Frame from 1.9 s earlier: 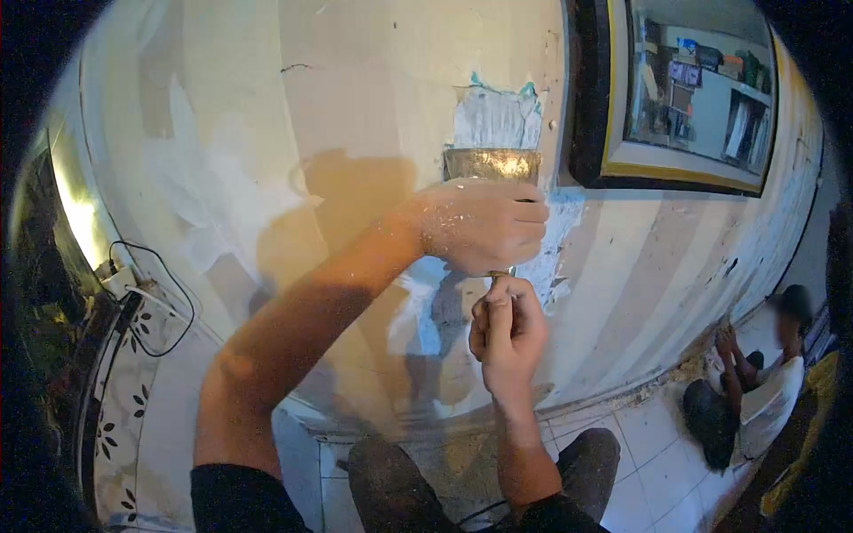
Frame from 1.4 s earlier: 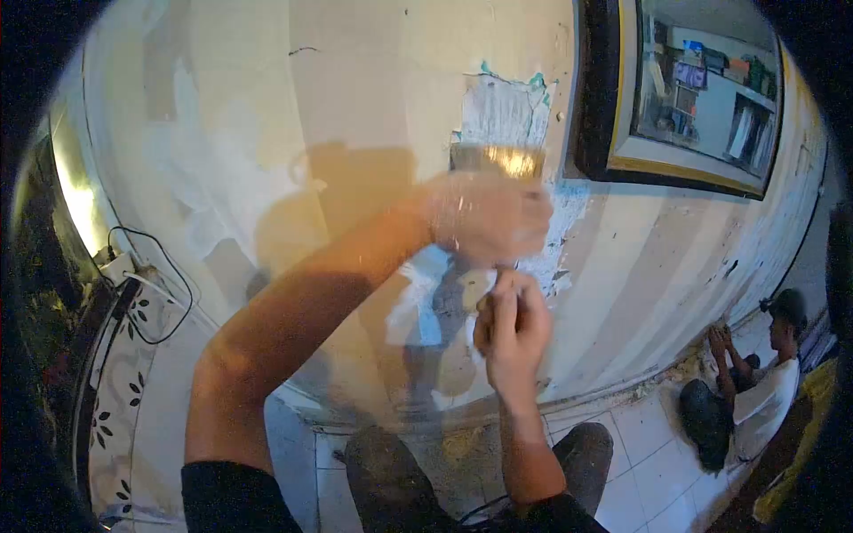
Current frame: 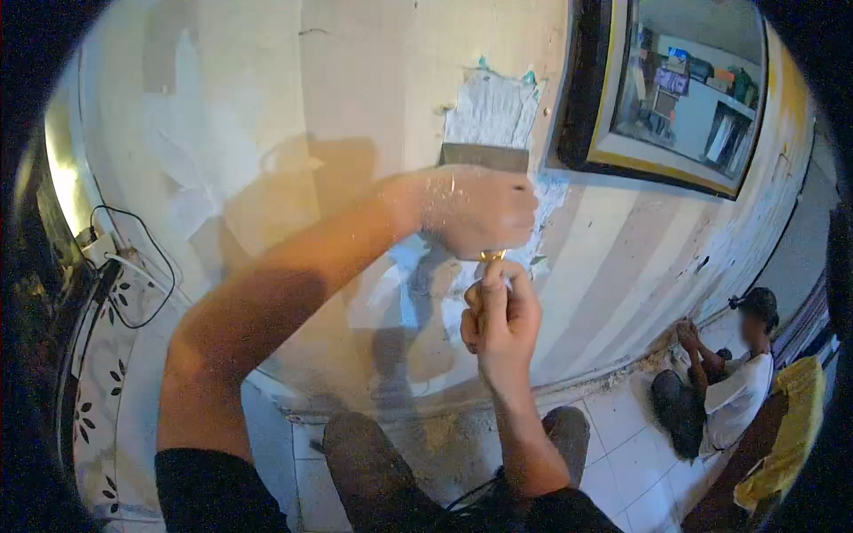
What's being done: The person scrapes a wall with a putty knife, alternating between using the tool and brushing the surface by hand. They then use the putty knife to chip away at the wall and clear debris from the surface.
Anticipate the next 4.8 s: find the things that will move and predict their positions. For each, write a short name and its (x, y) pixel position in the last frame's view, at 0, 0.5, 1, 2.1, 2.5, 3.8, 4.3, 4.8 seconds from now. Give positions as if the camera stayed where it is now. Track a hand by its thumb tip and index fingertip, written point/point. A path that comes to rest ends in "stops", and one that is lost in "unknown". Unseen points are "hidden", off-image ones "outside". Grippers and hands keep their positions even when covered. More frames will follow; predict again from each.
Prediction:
metal putty knife with wooden handle: (489, 211) (501, 165) (505, 144) (475, 437) (472, 432) (489, 349) (558, 152) (559, 145)
left hand: (493, 241)/(506, 224) (502, 214)/(516, 195) (498, 201)/(515, 181) (440, 244)/(471, 226) (454, 276)/(490, 259) (450, 369)/(457, 378) (440, 356)/(454, 352) (447, 360)/(459, 359)
right hand: (500, 261)/(488, 265) (507, 237)/(494, 241) (501, 223)/(488, 226) (482, 443)/(477, 442) (487, 439)/(480, 437) (555, 320)/(533, 327) (694, 176)/(658, 204) (690, 158)/(661, 190)

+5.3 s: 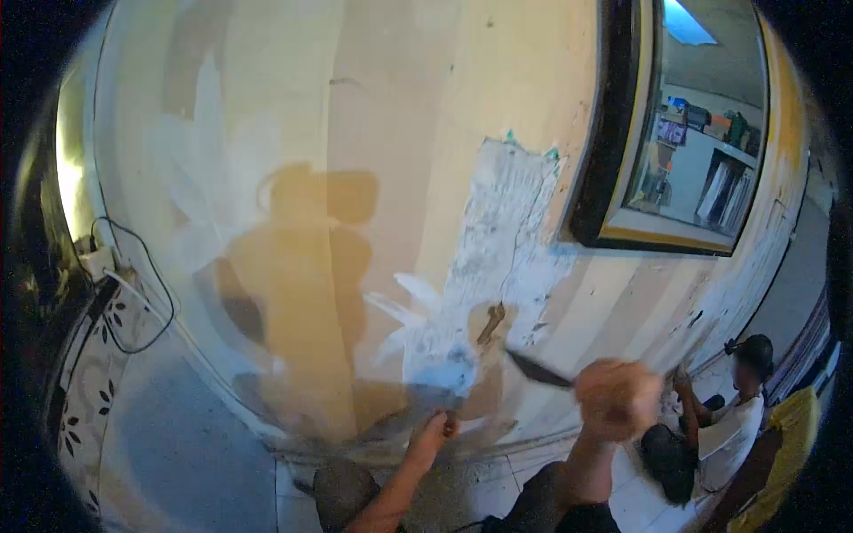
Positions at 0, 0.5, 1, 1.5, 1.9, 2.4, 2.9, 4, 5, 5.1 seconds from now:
metal putty knife with wooden handle: (554, 378) (509, 508) (500, 464) (507, 462) (514, 470) (504, 491) (494, 493) (590, 364) (558, 353) (542, 357)
left hand: (440, 415)/(453, 414) (452, 419)/(459, 420) (474, 440)/(473, 431) (469, 438)/(468, 430) (480, 456)/(477, 449) (463, 489)/(463, 482) (457, 495)/(458, 481) (459, 493)/(462, 478) stops
right hand: (633, 397)/(609, 414) (558, 472)/(545, 495) (540, 471)/(528, 467) (546, 467)/(532, 469) (567, 465)/(548, 474) (540, 469)/(533, 492) (521, 475)/(516, 493) (676, 335)/(652, 343) (625, 360)/(603, 370) (600, 354)/(583, 366)

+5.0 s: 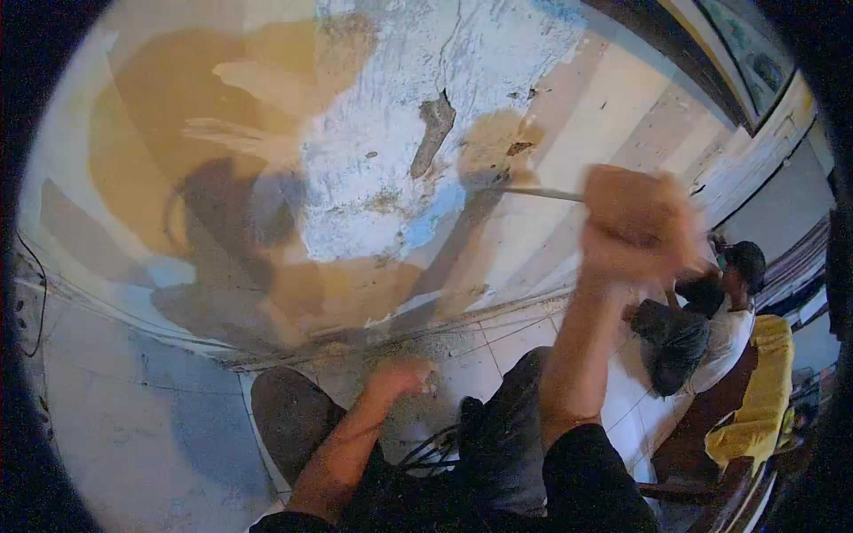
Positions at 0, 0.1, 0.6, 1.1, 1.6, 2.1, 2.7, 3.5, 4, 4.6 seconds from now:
metal putty knife with wooden handle: (566, 196) (536, 203) (538, 195) (549, 193) (577, 204) (570, 206) (542, 206) (564, 206) (571, 210) (521, 202)
right hand: (707, 233)/(652, 241) (661, 209)/(614, 227) (670, 229)/(620, 230) (700, 276)/(640, 265) (705, 299)/(649, 278) (702, 279)/(640, 265) (641, 265)/(604, 260) (672, 257)/(619, 255) (646, 262)/(593, 242) (629, 229)/(587, 238)

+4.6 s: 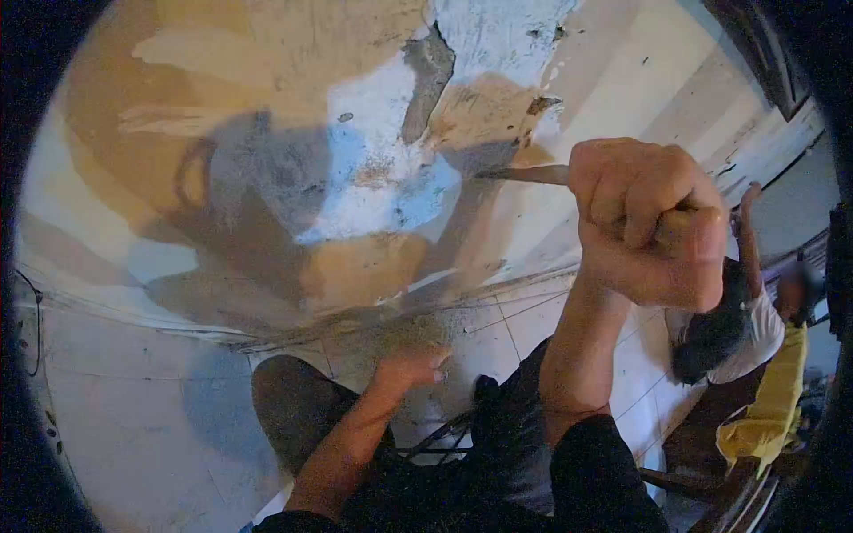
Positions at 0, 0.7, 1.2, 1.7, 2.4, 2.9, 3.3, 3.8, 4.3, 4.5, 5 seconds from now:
metal putty knife with wooden handle: (552, 175) (611, 201) (604, 199) (496, 196) (480, 206) (490, 211) (553, 215) (504, 219) (482, 219) (497, 219) (505, 216)
right hand: (710, 231)/(640, 232) (736, 290)/(692, 260) (722, 313)/(663, 277) (607, 305)/(572, 299) (626, 308)/(574, 280) (641, 327)/(592, 283) (681, 346)/(654, 310) (627, 307)/(574, 290) (603, 333)/(564, 310) (577, 311)/(545, 290) (565, 269)/(557, 279)

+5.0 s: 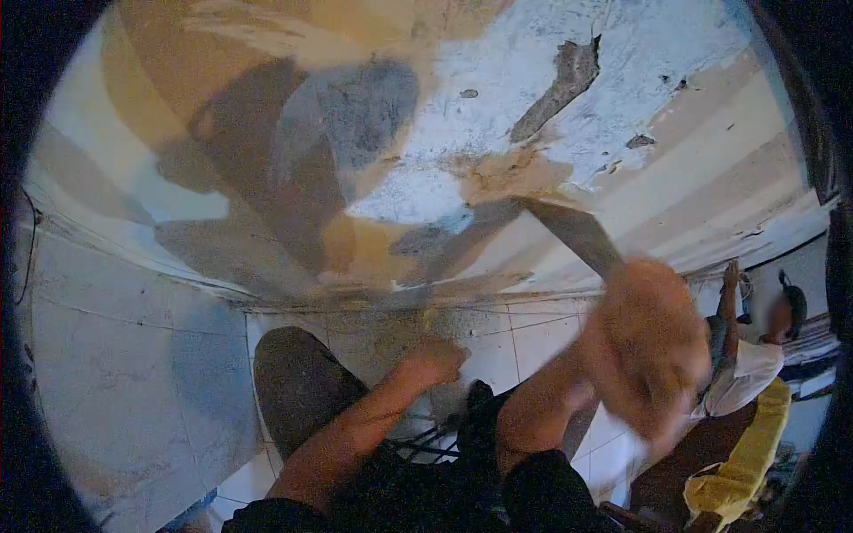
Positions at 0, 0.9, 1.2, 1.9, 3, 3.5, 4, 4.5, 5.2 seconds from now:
metal putty knife with wooden handle: (592, 243) (525, 254) (534, 253) (536, 254) (648, 334) (525, 320) (530, 325) (552, 317) (734, 266)
left hand: (449, 372)/(455, 360) (453, 374)/(456, 361) (451, 372)/(456, 360) (454, 372)/(457, 357) (464, 351)/(473, 337) (530, 257)/(568, 211) (490, 250)/(527, 208) (484, 306)/(515, 277) (480, 303)/(490, 294)
right hand: (641, 306)/(621, 312) (641, 347)/(593, 330) (638, 318)/(595, 316) (649, 350)/(598, 331) (620, 312)/(634, 323) (458, 323)/(471, 314) (462, 326)/(475, 317) (535, 309)/(536, 311) (796, 274)/(764, 299)

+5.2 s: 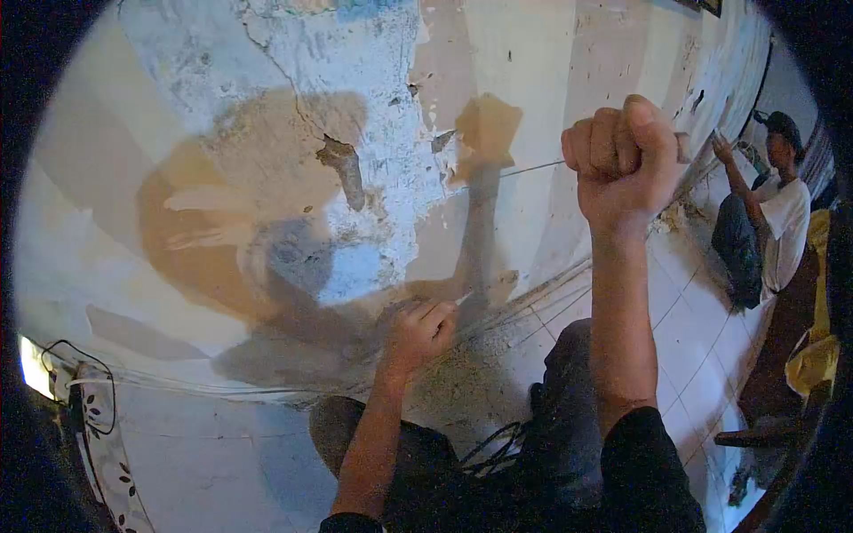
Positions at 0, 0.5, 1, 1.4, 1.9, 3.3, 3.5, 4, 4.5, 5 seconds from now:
metal putty knife with wooden handle: (560, 161) (524, 263) (367, 251) (383, 225) (364, 238) (418, 219) (400, 228) (401, 234) (451, 205) (431, 228)
left hand: (446, 317)/(450, 306) (448, 319)/(449, 306) (441, 320)/(442, 303) (441, 325)/(440, 310) (442, 324)/(441, 312) (456, 332)/(455, 319) (453, 328)/(452, 314) (457, 331)/(453, 318) stops
right hand: (641, 102)/(638, 157) (490, 256)/(501, 277) (583, 351)/(472, 310) (617, 367)/(462, 282) (477, 233)/(429, 237) (627, 241)/(501, 248) (519, 197)/(481, 220) (575, 257)/(473, 247) (673, 220)/(546, 239) (640, 372)/(536, 305)

